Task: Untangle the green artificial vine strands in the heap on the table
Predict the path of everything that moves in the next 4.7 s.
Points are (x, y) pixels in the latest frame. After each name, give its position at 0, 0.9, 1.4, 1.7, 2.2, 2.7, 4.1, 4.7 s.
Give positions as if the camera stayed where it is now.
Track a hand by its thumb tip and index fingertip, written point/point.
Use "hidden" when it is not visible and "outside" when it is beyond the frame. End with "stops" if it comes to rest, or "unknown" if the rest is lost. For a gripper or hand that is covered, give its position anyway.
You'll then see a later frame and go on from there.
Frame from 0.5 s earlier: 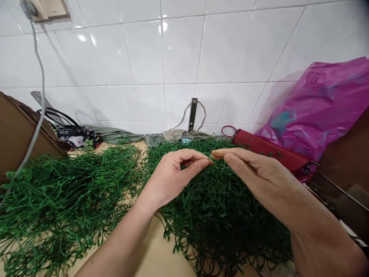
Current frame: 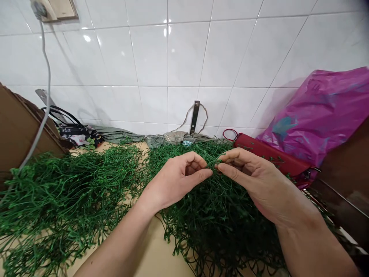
green artificial vine sprig: (214, 166) (213, 165) (218, 174) (214, 164) (215, 166) (214, 163) (216, 166) (210, 164)
left hand: (212, 169)/(205, 172) (209, 166)/(202, 176) (209, 161)/(201, 172) (211, 163)/(205, 171) (214, 169)/(206, 180) (203, 158)/(197, 170) (214, 171)/(202, 180) (208, 159)/(198, 170)
right hand: (216, 164)/(216, 162) (222, 167)/(215, 164) (241, 154)/(234, 151) (215, 166)/(211, 166) (222, 161)/(218, 162) (235, 155)/(228, 155) (233, 156)/(228, 157) (216, 166)/(212, 165)

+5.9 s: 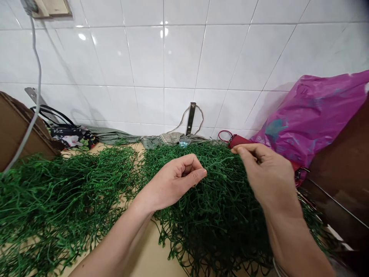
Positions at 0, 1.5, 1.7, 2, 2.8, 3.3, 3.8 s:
green artificial vine sprig: (214, 164) (208, 159) (207, 160) (206, 161) (207, 159) (206, 160) (215, 162)
left hand: (209, 169)/(200, 180) (206, 166)/(198, 174) (206, 167)/(198, 174) (204, 168)/(198, 176) (211, 164)/(203, 175) (210, 164)/(199, 175) (218, 172)/(213, 181)
right hand: (240, 149)/(234, 151) (213, 161)/(211, 159) (215, 159)/(212, 158) (211, 160)/(209, 162) (220, 160)/(219, 151) (213, 159)/(209, 167) (245, 155)/(239, 154)

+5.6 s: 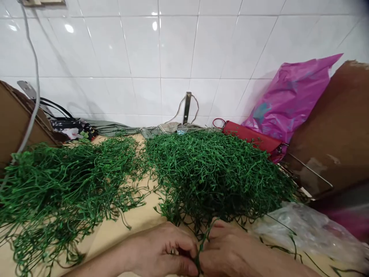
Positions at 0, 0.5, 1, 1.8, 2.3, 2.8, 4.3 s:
green artificial vine sprig: (200, 250) (165, 244) (174, 205) (184, 218) (178, 207) (180, 207) (188, 219)
left hand: outside/(184, 274) (181, 245)/(170, 248) (180, 207)/(174, 212) (185, 223)/(178, 232) (178, 213)/(177, 219) (182, 215)/(179, 215) (187, 228)/(186, 219)

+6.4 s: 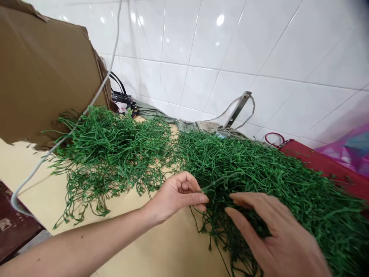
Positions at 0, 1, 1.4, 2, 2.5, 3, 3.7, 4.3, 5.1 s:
green artificial vine sprig: (206, 192) (213, 196) (227, 197) (212, 203) (229, 199) (209, 204) (204, 206) (197, 201) (198, 209)
left hand: (213, 199)/(198, 193) (212, 202)/(208, 209) (213, 213)/(212, 191) (217, 204)/(214, 214) (227, 227)/(218, 194) (216, 190)/(210, 190) (212, 192)/(202, 200) (209, 186)/(195, 197) (219, 200)/(199, 208)
right hand: (221, 212)/(222, 200) (215, 194)/(207, 189) (243, 186)/(237, 190) (229, 189)/(220, 183) (229, 193)/(231, 208) (229, 186)/(217, 179) (217, 193)/(211, 195) (224, 178)/(218, 179) (217, 188)/(214, 195)

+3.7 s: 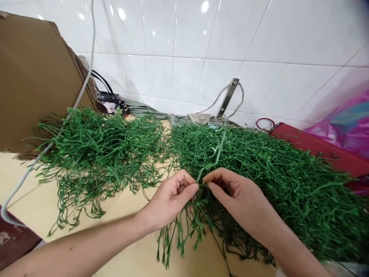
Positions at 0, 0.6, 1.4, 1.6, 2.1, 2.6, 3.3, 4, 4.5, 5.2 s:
green artificial vine sprig: (195, 196) (188, 192) (190, 200) (190, 198) (192, 194) (191, 197) (197, 214) (187, 199) (180, 202) (181, 200)
left hand: (201, 182)/(192, 191) (197, 177)/(186, 188) (207, 189)/(191, 199) (202, 187)/(192, 194) (198, 181)/(189, 188) (200, 183)/(192, 191) (207, 195)/(194, 203) (200, 183)/(193, 187) (200, 196)/(188, 193) (202, 202)/(191, 200)
right hand: (207, 183)/(202, 185) (213, 168)/(208, 169) (209, 177)/(206, 185) (211, 174)/(205, 176) (196, 184)/(194, 192) (197, 182)/(198, 193) (205, 176)/(206, 184) (199, 184)/(192, 187) (198, 188)/(192, 196) (197, 183)/(199, 190)

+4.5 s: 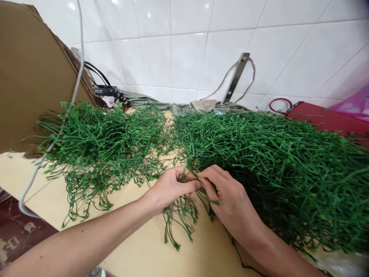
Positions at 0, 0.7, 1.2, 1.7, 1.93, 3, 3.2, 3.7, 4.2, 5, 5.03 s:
green artificial vine sprig: (186, 194) (187, 192) (190, 181) (193, 186) (203, 184) (197, 185) (199, 182) (201, 178) (208, 208) (200, 186) (200, 186)
left hand: (207, 187)/(194, 185) (209, 193)/(197, 192) (193, 164)/(199, 166) (197, 169)/(207, 163) (202, 177)/(199, 171) (201, 175)/(191, 180) (202, 179)/(194, 183) (203, 175)/(195, 181) (209, 186)/(202, 191) (200, 167)/(194, 174) (200, 167)/(194, 174)
right hand: (205, 179)/(198, 188) (204, 174)/(206, 181) (211, 163)/(202, 161) (198, 177)/(193, 178) (205, 171)/(203, 173) (197, 179)/(194, 183) (199, 176)/(195, 178) (202, 171)/(200, 175) (210, 163)/(207, 164) (205, 178)/(199, 182) (205, 179)/(198, 183)

